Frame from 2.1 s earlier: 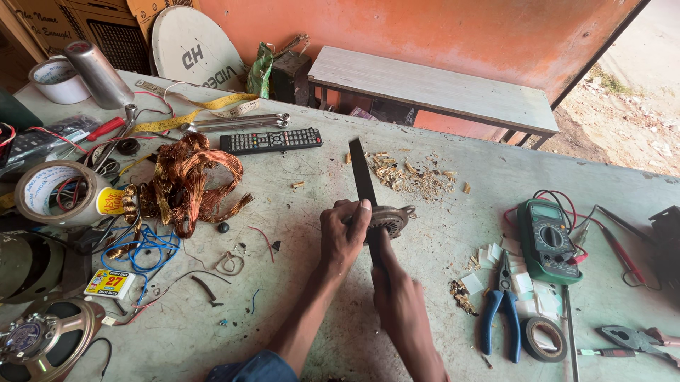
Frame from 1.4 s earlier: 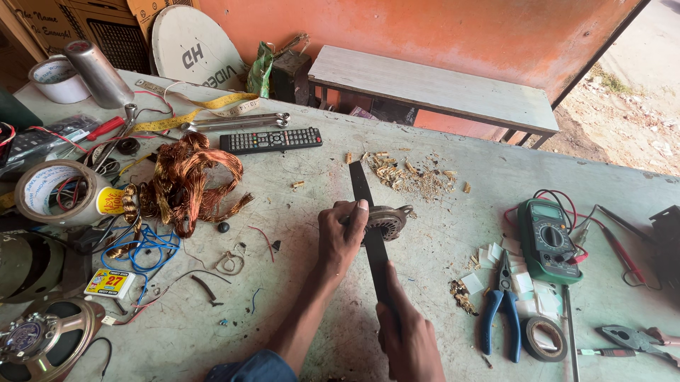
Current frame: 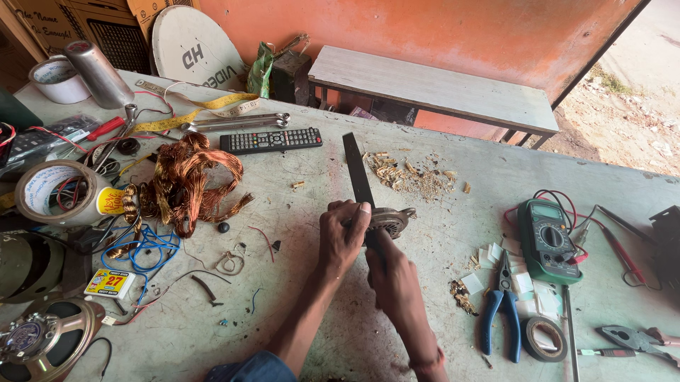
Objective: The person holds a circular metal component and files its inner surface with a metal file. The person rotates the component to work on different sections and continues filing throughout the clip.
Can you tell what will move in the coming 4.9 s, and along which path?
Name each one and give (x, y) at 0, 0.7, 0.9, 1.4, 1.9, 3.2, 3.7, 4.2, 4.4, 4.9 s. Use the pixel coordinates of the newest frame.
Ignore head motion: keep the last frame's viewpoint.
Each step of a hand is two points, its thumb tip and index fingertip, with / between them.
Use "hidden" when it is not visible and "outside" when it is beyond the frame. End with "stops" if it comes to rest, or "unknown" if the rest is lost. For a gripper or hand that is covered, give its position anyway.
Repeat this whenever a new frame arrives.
round metal motor stator: (387, 223) (378, 211) (378, 210) (377, 212) (377, 213) (376, 212) (379, 212) (380, 213) (376, 212) (368, 209)
flat dark metal file: (371, 229) (373, 247) (365, 223) (367, 235) (371, 248) (368, 235) (366, 222) (367, 227) (375, 250) (360, 242)
left hand: (366, 202)/(362, 227) (359, 190)/(363, 212) (360, 192)/(362, 213) (359, 194)/(360, 219) (356, 195)/(359, 218) (356, 194)/(361, 217) (360, 192)/(361, 217) (361, 195)/(359, 219) (358, 192)/(361, 217) (382, 184)/(350, 201)
right hand: (371, 259)/(376, 229) (375, 279)/(383, 238) (367, 248)/(370, 221) (373, 270)/(380, 232) (371, 278)/(380, 239) (373, 262)/(378, 225) (370, 253)/(373, 227) (368, 244)/(369, 227) (383, 301)/(391, 257) (380, 300)/(386, 257)

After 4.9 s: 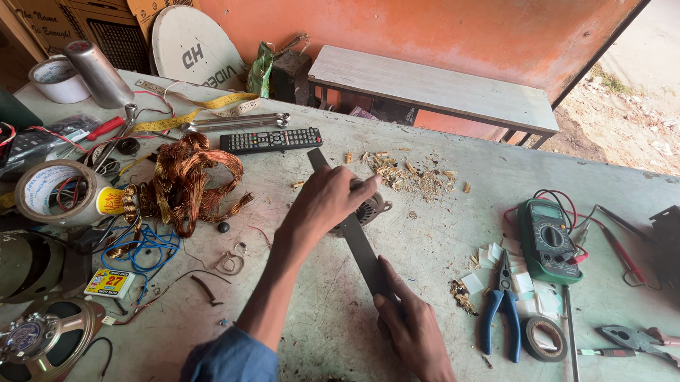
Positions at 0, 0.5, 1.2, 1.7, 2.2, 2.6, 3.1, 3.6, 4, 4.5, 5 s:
round metal motor stator: (365, 209) (373, 205) (349, 210) (349, 210) (349, 210) (349, 210) (344, 210) (340, 190) (338, 192) (335, 190) (327, 190)
flat dark metal file: (358, 242) (374, 245) (388, 239) (388, 239) (388, 239) (388, 239) (372, 229) (383, 241) (385, 255) (393, 267) (400, 267)
left hand: (380, 184)/(349, 201) (376, 205)/(369, 180) (300, 181)/(322, 163) (314, 170)/(401, 159) (264, 171)/(346, 152) (286, 165)/(302, 159) (332, 204)/(325, 204) (335, 197)/(333, 176) (333, 193)/(329, 173) (325, 191)/(316, 188) (303, 183)/(309, 196)
right hand: (379, 300)/(385, 257) (388, 293)/(398, 264) (367, 290)/(406, 220) (336, 251)/(341, 183) (391, 184)/(431, 153) (398, 220)/(425, 198) (376, 236)/(389, 243) (398, 261)/(410, 262) (394, 278)/(405, 272) (404, 290)/(417, 280) (416, 302)/(427, 290)

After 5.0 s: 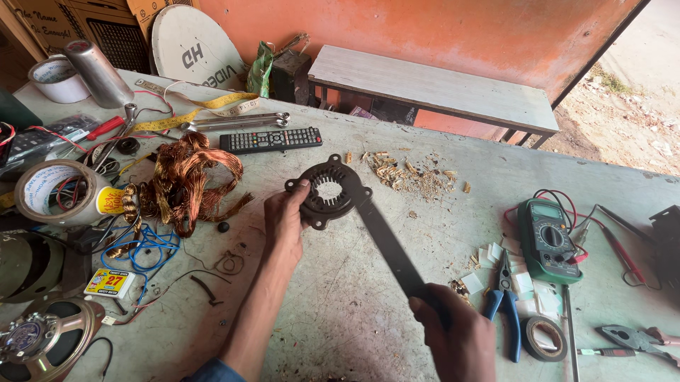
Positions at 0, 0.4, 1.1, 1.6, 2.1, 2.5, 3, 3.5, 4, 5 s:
round metal motor stator: (328, 191) (335, 193) (351, 196) (361, 202) (352, 191) (366, 199) stops
flat dark metal file: (403, 268) (396, 272) (378, 274) (368, 240) (372, 266) (389, 278) (372, 236) (368, 225) (370, 231) (370, 236)
left hand: (304, 184)/(310, 197) (318, 188)/(317, 191) (345, 210)/(329, 190) (341, 221)/(341, 199) (342, 209)/(330, 192) (350, 214)/(346, 188) (345, 201)/(356, 193) (350, 207)/(355, 190) (345, 207)/(352, 190) (354, 212)/(351, 184)
right hand: (418, 304)/(429, 291) (409, 303)/(417, 299) (385, 304)/(392, 274) (369, 246)/(368, 212) (376, 286)/(383, 249) (393, 309)/(401, 268) (373, 250)/(381, 215) (374, 248)/(380, 216) (369, 249)/(367, 220) (371, 258)/(372, 217)

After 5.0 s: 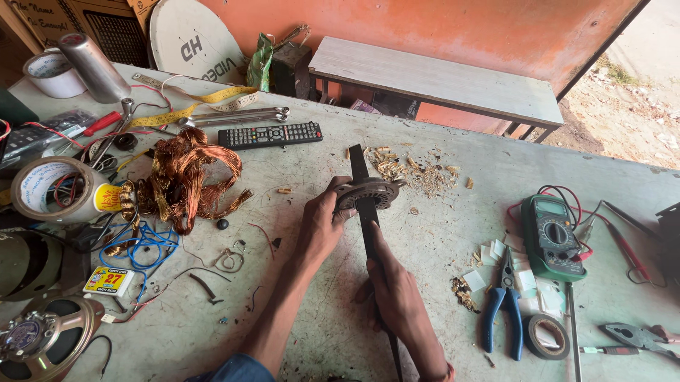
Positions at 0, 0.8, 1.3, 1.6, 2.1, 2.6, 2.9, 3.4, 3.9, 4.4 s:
flat dark metal file: (371, 235) (371, 227) (367, 235) (366, 221) (369, 230) (364, 217) (367, 227) (363, 214) (366, 225) (371, 229)
left hand: (354, 210)/(351, 182) (359, 210)/(358, 190) (358, 212)/(353, 192) (355, 212)/(353, 192) (358, 212)/(350, 190) (340, 215)/(347, 193) (347, 215)/(347, 196) (343, 217)/(345, 192) (337, 217)/(341, 190) (349, 213)/(340, 188)
right hand: (371, 256)/(372, 215) (371, 257)/(379, 215) (369, 254)/(378, 209) (368, 243)/(377, 205) (370, 263)/(385, 223) (370, 243)/(374, 210) (370, 251)/(375, 217) (367, 240)/(373, 208) (366, 239)/(372, 205) (374, 263)/(381, 226)

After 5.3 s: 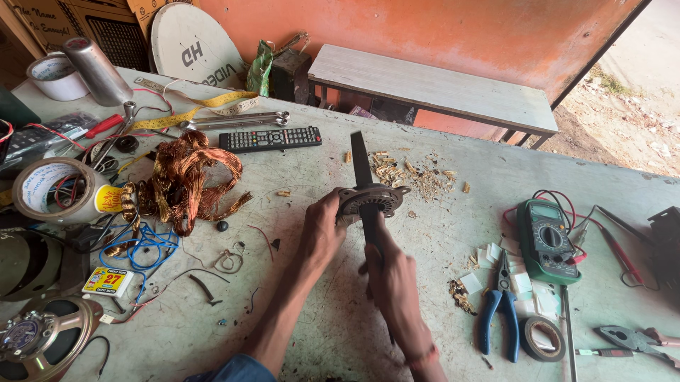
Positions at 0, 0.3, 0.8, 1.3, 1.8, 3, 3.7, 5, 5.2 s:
flat dark metal file: (370, 224) (368, 215) (369, 223) (372, 233) (373, 241) (377, 239) (374, 229) (376, 234) (385, 251)
right hand: (373, 246)/(379, 212) (372, 243)/(379, 210) (369, 247)/(377, 212) (374, 267)/(380, 231) (375, 263)/(381, 224) (375, 259)/(387, 225) (376, 261)/(386, 227) (381, 258)/(389, 221) (389, 299)/(400, 253)

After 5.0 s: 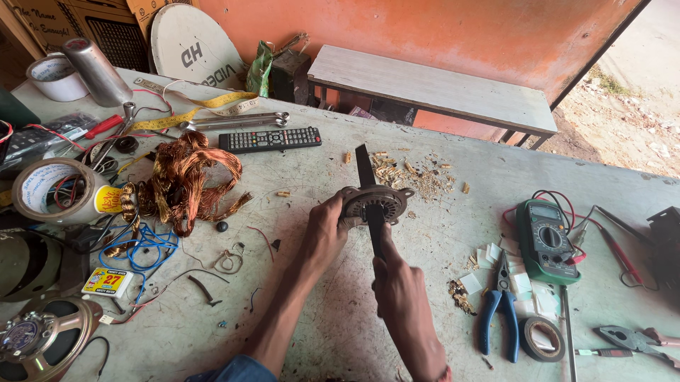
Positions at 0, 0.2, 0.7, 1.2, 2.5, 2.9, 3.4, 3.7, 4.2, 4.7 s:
round metal motor stator: (375, 204) (374, 203) (368, 198) (357, 203) (362, 207) (365, 208) (364, 208) (367, 209) stops
flat dark metal file: (376, 235) (385, 252) (384, 259) (378, 266) (365, 248) (363, 230) (367, 238) (363, 221) (368, 221) (381, 258)
left hand: (347, 217)/(356, 193) (358, 218)/(350, 194) (356, 215)/(337, 175) (351, 202)/(342, 176) (351, 212)/(339, 193) (349, 217)/(342, 196) (350, 214)/(342, 195) (351, 215)/(346, 196) (348, 215)/(349, 191) (357, 212)/(350, 192)
right hand: (381, 259)/(389, 221) (388, 300)/(400, 254) (391, 307)/(400, 261) (383, 317)/(395, 276) (365, 268)/(371, 234) (366, 250)/(367, 221) (368, 257)/(373, 223) (363, 232)/(361, 212) (374, 240)/(378, 201) (377, 311)/(394, 262)

